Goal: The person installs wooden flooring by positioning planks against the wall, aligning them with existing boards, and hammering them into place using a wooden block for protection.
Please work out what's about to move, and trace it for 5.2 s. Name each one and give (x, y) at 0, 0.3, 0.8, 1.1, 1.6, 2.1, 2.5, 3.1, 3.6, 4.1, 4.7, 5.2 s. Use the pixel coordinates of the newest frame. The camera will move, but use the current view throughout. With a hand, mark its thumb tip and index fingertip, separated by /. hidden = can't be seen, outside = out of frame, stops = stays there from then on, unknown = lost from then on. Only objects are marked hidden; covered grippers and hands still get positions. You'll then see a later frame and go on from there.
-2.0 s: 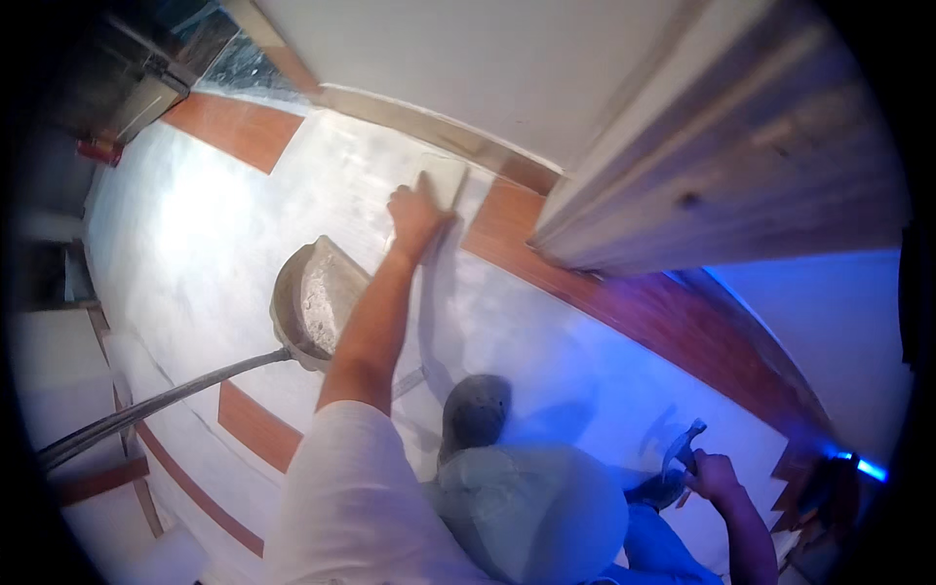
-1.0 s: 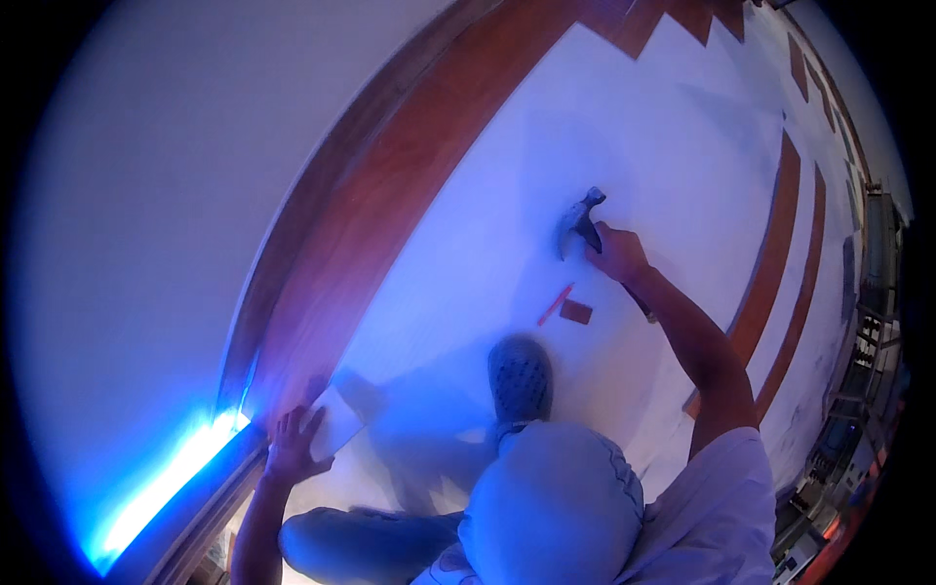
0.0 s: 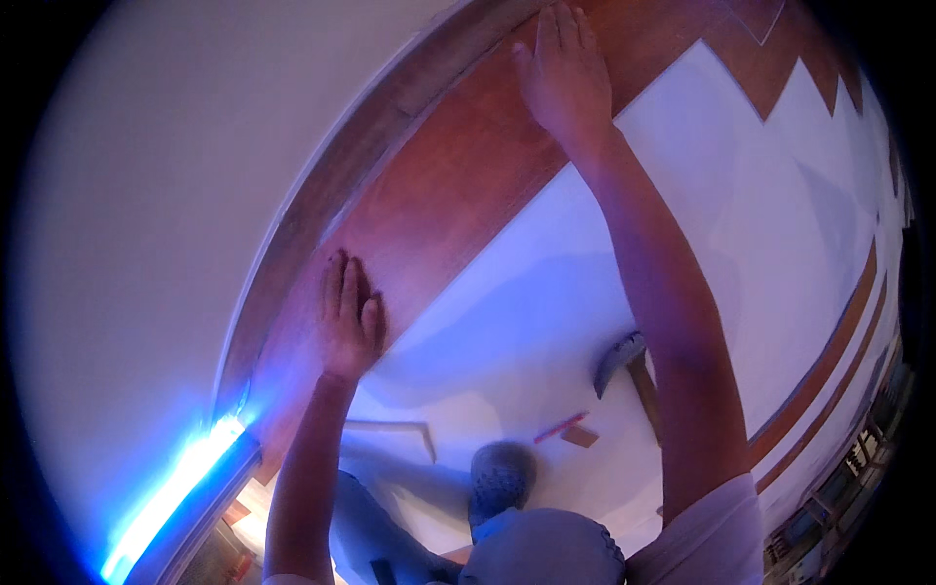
small brown flooring offcut: (579, 436) (579, 436) (579, 436) (579, 436) (579, 436) (579, 436) (579, 436) (579, 436) (579, 436) (593, 420) (286, 422) (267, 412)
left hand: (372, 303)/(351, 262) (393, 278)/(372, 237) (375, 261)/(344, 232) (357, 268)/(339, 243) (364, 305)/(356, 281) (321, 437)/(298, 449) (323, 430)/(296, 450) (274, 388)/(254, 384) (275, 409)/(254, 397) (277, 423)/(275, 420) (302, 444)/(286, 443) (303, 443)/(286, 442)
right hand: (523, 53)/(542, 20) (523, 84)/(550, 48) (428, 173)/(421, 142) (399, 199)/(394, 165) (403, 190)/(391, 158) (428, 197)/(408, 164) (435, 196)/(414, 163) (435, 200)/(415, 168) (523, 285)/(512, 261) (594, 425)/(597, 417) (302, 419)/(289, 407) (276, 416)/(269, 407)

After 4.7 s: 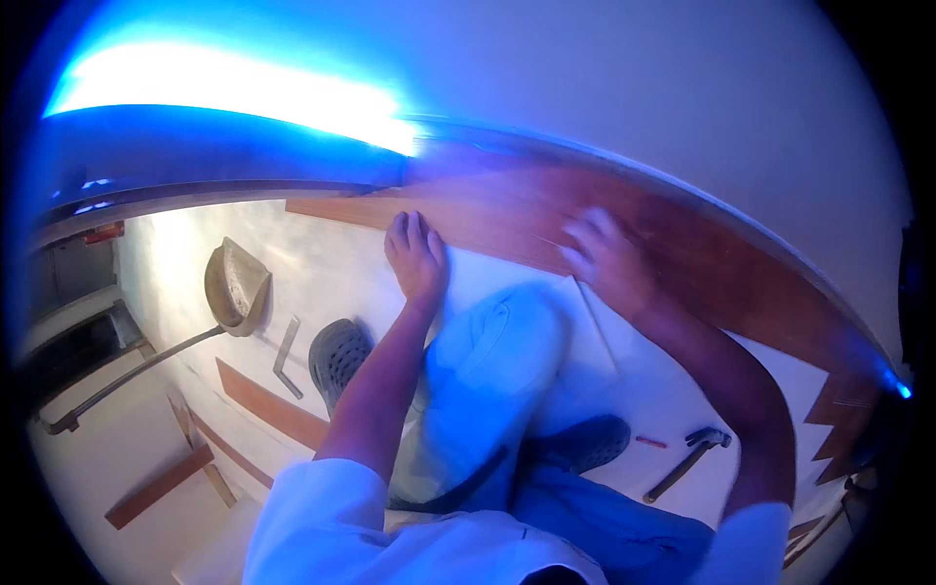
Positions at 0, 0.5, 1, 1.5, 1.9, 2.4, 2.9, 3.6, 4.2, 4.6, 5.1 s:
small brown flooring offcut: (567, 241) (473, 178) (465, 170) hidden hidden hidden hidden (426, 146) stops
right hand: (571, 255)/(571, 231) (465, 190)/(472, 176) (461, 170)/(467, 155) (482, 196)/(483, 161) (457, 170)/(451, 154) (446, 187)/(445, 157) (442, 165)/(445, 157) (425, 166)/(419, 148) (432, 168)/(419, 148) (429, 168)/(419, 148) (424, 164)/(413, 142)

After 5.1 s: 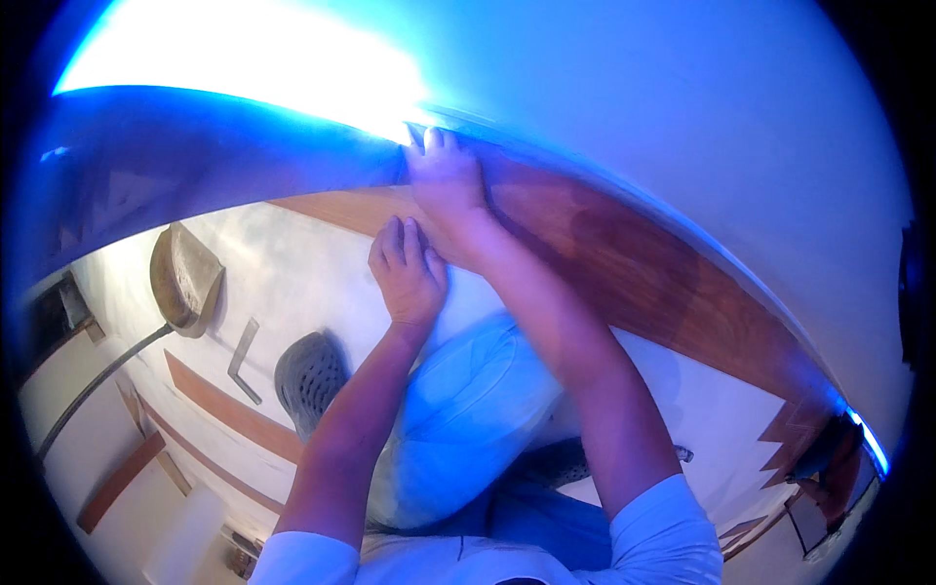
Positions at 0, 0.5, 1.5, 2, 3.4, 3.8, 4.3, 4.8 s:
white tapping block: hidden hidden (573, 371) (573, 371) (619, 509) (623, 518) stops
red pencil: hidden hidden (624, 458) (624, 458) (624, 458) (624, 458) (669, 464) (688, 456)
right hand: (420, 158)/(409, 129) (430, 152)/(411, 129) (649, 414)/(644, 397) (603, 440)/(609, 428) (594, 500)/(605, 517) (605, 465)/(621, 458) (659, 464)/(663, 463) (679, 458)/(685, 456)

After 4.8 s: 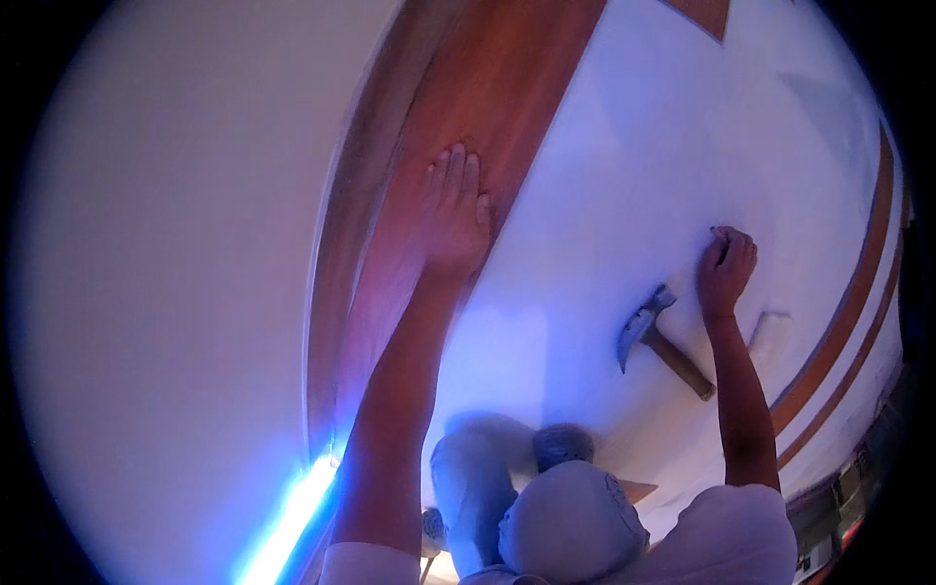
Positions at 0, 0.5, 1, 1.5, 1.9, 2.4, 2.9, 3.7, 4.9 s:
white tapping block: (769, 345) (769, 345) (769, 345) (769, 345) (769, 345) (755, 345) (748, 363) stops
red pencil: (715, 231) (712, 258) (695, 255) (691, 259) (698, 247) (709, 244) stops
long reddish-brown floor plank: (863, 285) (863, 285) (863, 285) (863, 285) (863, 285) (863, 285) (863, 285) (825, 331) (823, 384)
left hand: (482, 196)/(471, 157) (482, 220)/(475, 186) (454, 233)/(451, 199) (430, 237)/(429, 206) (435, 218)/(430, 187) (412, 337)/(403, 316) (432, 423)/(416, 410) (422, 462)/(410, 450) (568, 501)/(565, 474)
right hand: (720, 239)/(720, 225) (705, 264)/(719, 253) (682, 261)/(697, 250) (681, 266)/(695, 253) (686, 256)/(701, 245) (711, 362)/(733, 359) (688, 415)/(688, 437) (706, 420)/(710, 437) (697, 503)/(687, 503)

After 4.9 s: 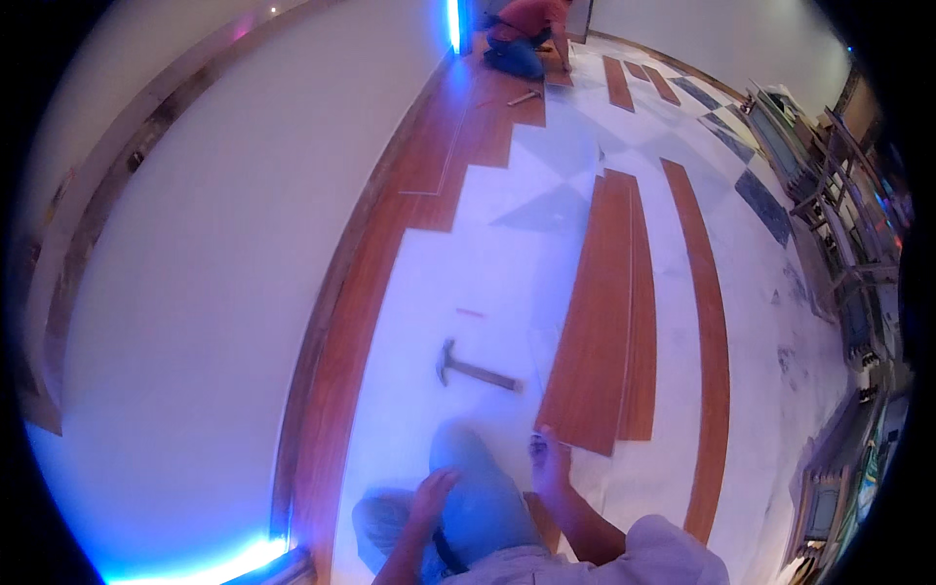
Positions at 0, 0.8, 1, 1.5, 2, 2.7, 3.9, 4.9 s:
long reddish-brown floor plank: (595, 314) (530, 364) (544, 359) (477, 410) (388, 385) (383, 378) (378, 376) (434, 399)
left hand: (454, 476)/(452, 470) (454, 463)/(451, 445) (470, 459)/(464, 440) (368, 538)/(359, 512) (320, 579)/(333, 576) (318, 578)/(333, 574) outside/(307, 583) (351, 563)/(361, 563)
right hand: (547, 426)/(542, 432) (557, 425)/(543, 433) (619, 344)/(592, 344) (573, 321)/(561, 315) (436, 369)/(426, 366) (422, 373)/(416, 373) (412, 374)/(406, 373) (506, 379)/(503, 363)

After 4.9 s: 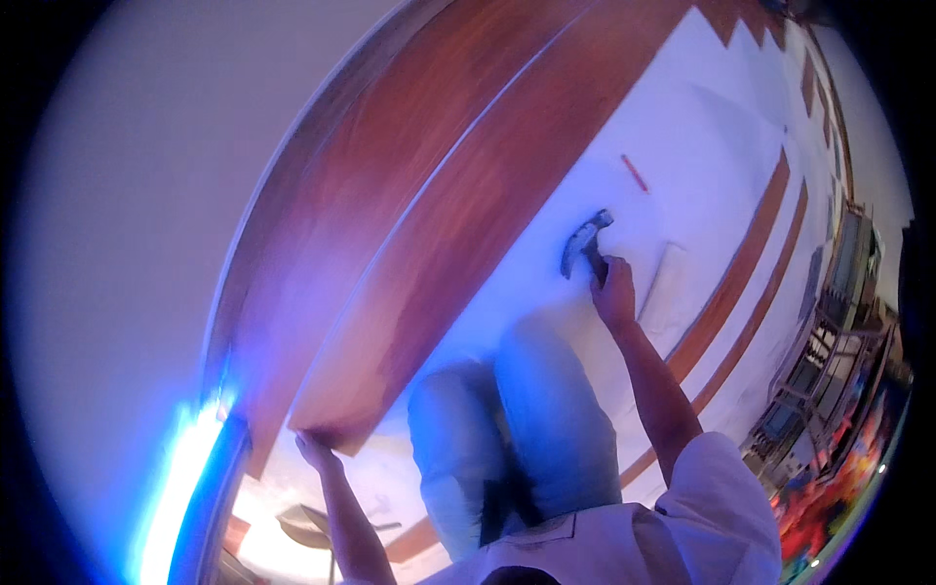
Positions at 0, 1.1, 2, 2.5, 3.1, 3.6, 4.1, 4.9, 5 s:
long reddish-brown floor plank: (471, 227) (523, 132) (567, 99) (472, 183) (472, 184) (481, 170) (483, 173) stops
left hand: (296, 429)/(305, 423) (459, 139)/(467, 109) (619, 67)/(620, 38) (325, 381)/(316, 390) (307, 419)/(321, 424) (297, 418)/(306, 427) (292, 430)/(292, 437) (285, 474)/(274, 473) (283, 498)/(266, 493)
right hand: (597, 278)/(607, 258) (633, 138)/(640, 127) (630, 154)/(632, 136) (644, 148)/(646, 132) (533, 204)/(554, 187) (534, 186)/(540, 188) (543, 182)/(533, 189) (561, 176)/(550, 191) (556, 178)/(546, 194)

